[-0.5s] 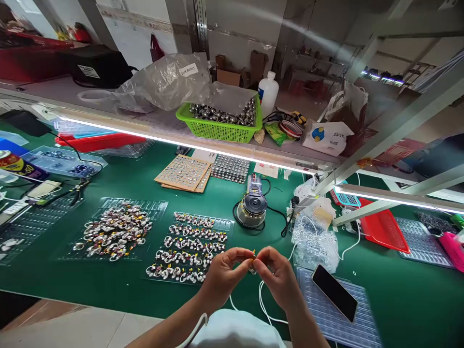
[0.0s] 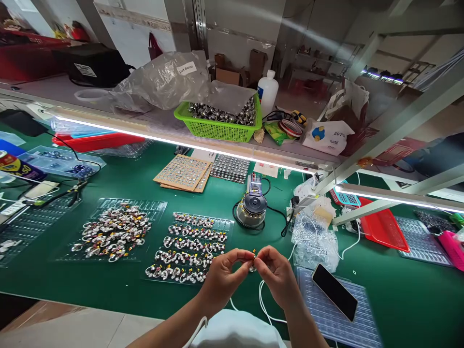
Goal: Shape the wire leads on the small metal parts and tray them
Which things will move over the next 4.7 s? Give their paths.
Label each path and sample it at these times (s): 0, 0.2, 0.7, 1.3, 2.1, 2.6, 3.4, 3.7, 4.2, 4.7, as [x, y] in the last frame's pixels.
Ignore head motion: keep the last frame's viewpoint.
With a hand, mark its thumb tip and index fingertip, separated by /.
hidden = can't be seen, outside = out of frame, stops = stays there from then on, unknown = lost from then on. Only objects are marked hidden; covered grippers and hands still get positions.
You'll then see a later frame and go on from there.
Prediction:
small metal part with wire leads: [253, 260] [253, 259] [251, 261] [248, 264] [243, 266] [232, 248] [208, 225] hidden hidden hidden
small metal part with wire leads: hidden hidden hidden hidden hidden hidden hidden [210, 222] [246, 261] [255, 261]
left hand: [251, 262]/[255, 260] [251, 262]/[255, 259] [250, 258]/[250, 255] [247, 262]/[242, 263] [246, 269]/[245, 271] [234, 248]/[231, 246] [210, 222]/[208, 221] [213, 220]/[212, 222] [239, 260]/[243, 257] [247, 270]/[253, 259]
right hand: [256, 258]/[257, 266] [255, 256]/[257, 263] [256, 257]/[254, 247] [253, 259]/[251, 263] [248, 271]/[247, 268] [244, 260]/[243, 264] [260, 212]/[260, 218] [255, 224]/[254, 225] [251, 248]/[249, 241] [262, 260]/[266, 248]

